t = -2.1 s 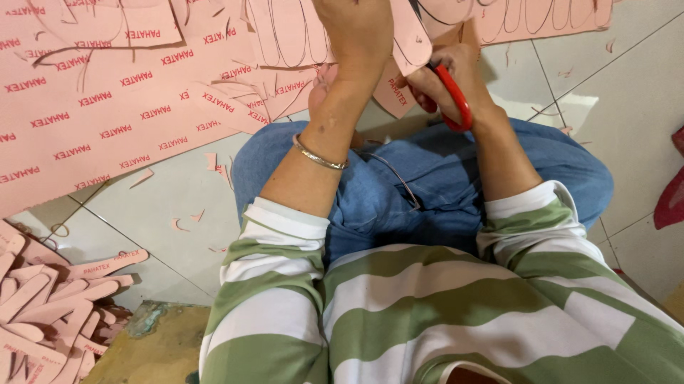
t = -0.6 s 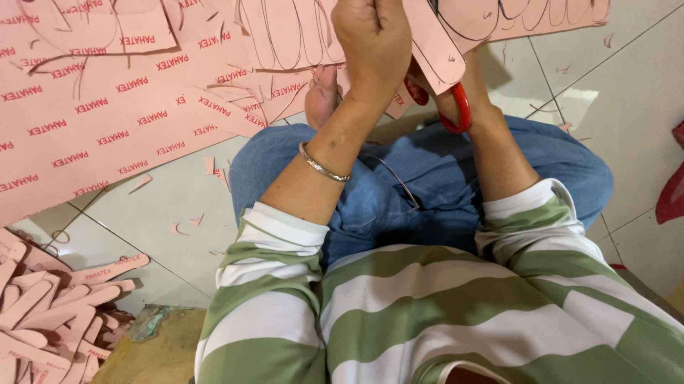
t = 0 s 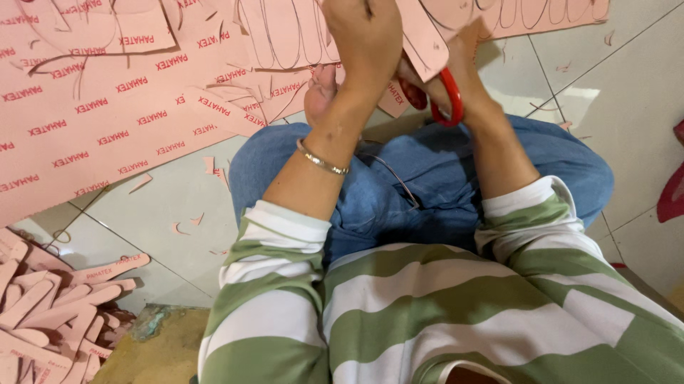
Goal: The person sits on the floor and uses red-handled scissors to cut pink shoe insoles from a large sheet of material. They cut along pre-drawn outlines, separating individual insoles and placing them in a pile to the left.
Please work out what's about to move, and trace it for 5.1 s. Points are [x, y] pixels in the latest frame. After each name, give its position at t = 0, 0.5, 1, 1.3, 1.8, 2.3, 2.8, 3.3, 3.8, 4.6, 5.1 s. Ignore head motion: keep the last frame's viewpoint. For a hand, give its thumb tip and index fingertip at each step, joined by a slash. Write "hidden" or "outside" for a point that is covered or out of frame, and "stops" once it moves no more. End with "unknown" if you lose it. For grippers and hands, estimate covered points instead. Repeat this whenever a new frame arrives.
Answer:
red-handled scissors: [440, 85] [543, 19] [553, 27] [559, 20] [530, 30] [497, 23] [494, 10] [427, 34] [434, 40] [440, 41] [445, 36]
pink sheet with insole outlines: [438, 19] [434, 16] [431, 14] [436, 3] outside [369, 7] outside outside [292, 7] [302, 18] [297, 17]
right hand: [399, 62]/[403, 41] outside/[513, 13] outside outside outside outside outside [404, 40]/[400, 32] [412, 39]/[408, 35] [415, 25]/[414, 43] [413, 29]/[420, 37]

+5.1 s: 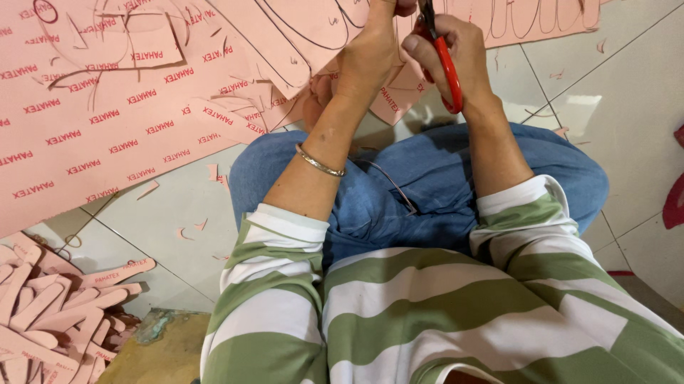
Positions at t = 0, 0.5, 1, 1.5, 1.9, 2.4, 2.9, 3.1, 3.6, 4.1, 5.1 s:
red-handled scissors: [439, 47] [443, 49] [442, 55] [455, 49] [446, 50] [447, 54] [456, 50] [452, 53] [452, 52] [445, 45] [593, 51]
pink sheet with insole outlines: [297, 32] [300, 32] [299, 26] [327, 24] [328, 27] [325, 26] [355, 26] [352, 24] [345, 20] outside [419, 53]
left hand: [406, 29]/outside [404, 26]/[406, 3] [399, 16]/[403, 2] outside/[423, 29] [416, 5]/[424, 26] [410, 24]/[414, 9] [433, 13]/[435, 35] [431, 15]/[431, 36] [427, 17]/[428, 27] outside outside/[324, 4]
right hand: [408, 40]/[416, 48] [416, 34]/[421, 60] [414, 38]/[420, 71] [437, 44]/[422, 49] [430, 31]/[418, 44] [425, 37]/[409, 45] [439, 43]/[430, 40] [434, 34]/[428, 49] [432, 42]/[422, 55] [424, 57]/[408, 46] outside

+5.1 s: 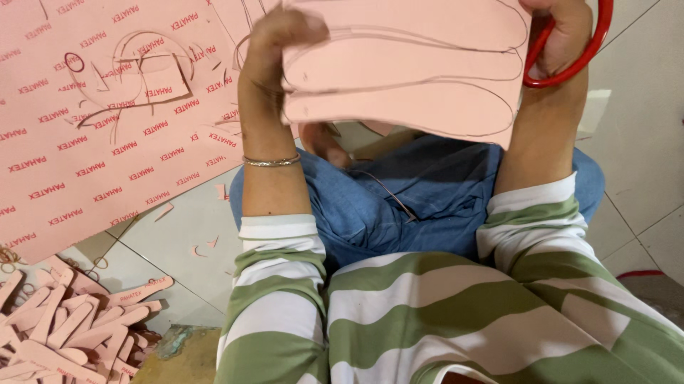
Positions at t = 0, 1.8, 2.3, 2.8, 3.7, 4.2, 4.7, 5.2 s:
red-handled scissors: [577, 48] [437, 37] [421, 55] [422, 55] [424, 57] [436, 54] stops
pink sheet with insole outlines: [406, 66] [371, 3] hidden hidden [400, 21] [402, 23] [404, 25] [408, 30]
left hand: [301, 27]/[314, 31] outside unknown
right hand: outside [429, 21]/[411, 33] [407, 55]/[393, 57] [415, 49]/[396, 55] [421, 54]/[406, 63] [429, 49]/[419, 63] [428, 59]/[420, 63] [428, 62]/[422, 60]

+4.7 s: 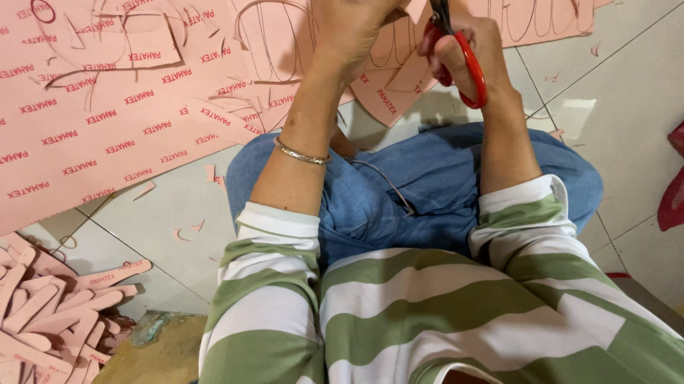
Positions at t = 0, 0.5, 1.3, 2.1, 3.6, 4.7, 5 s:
red-handled scissors: [453, 45] [454, 47] [441, 48] [404, 63] [427, 60] [442, 57] [443, 58]
pink sheet with insole outlines: [419, 11] [424, 16] [413, 11] [398, 14] [414, 12] [432, 5] [436, 11]
left hand: outside outside/[414, 7] outside outside outside/[362, 0] outside outside/[380, 8]
right hand: [447, 50]/[431, 54] [447, 53]/[433, 51] [433, 52]/[420, 56] [381, 69]/[388, 65] [404, 64]/[409, 75] [427, 56]/[423, 72] [421, 51]/[429, 74]

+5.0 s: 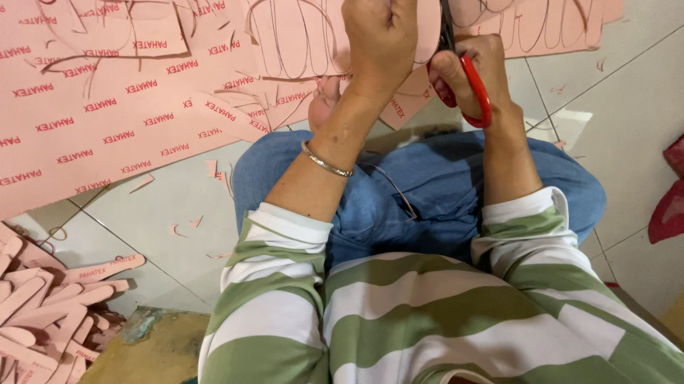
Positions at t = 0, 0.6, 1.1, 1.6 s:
left hand: outside/[394, 9] outside/[402, 10] outside/[401, 18] outside/[412, 13]
right hand: [434, 56]/[438, 79] [435, 64]/[435, 77] [443, 64]/[439, 79] [429, 50]/[440, 64]

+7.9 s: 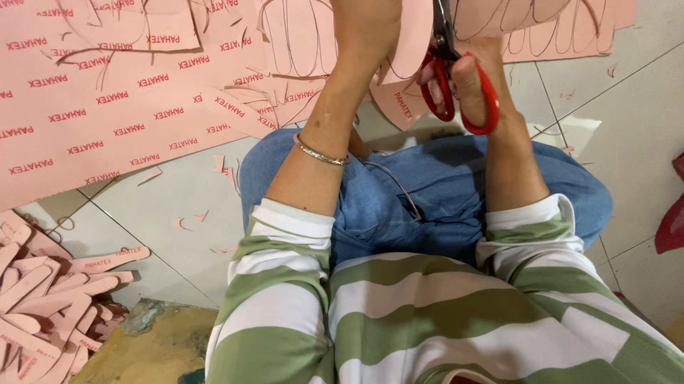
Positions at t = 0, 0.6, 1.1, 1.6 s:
red-handled scissors: [451, 66] [454, 67] [457, 66] [469, 64]
right hand: [471, 72]/[428, 80] [459, 67]/[438, 85] [454, 73]/[438, 81] [463, 60]/[446, 74]

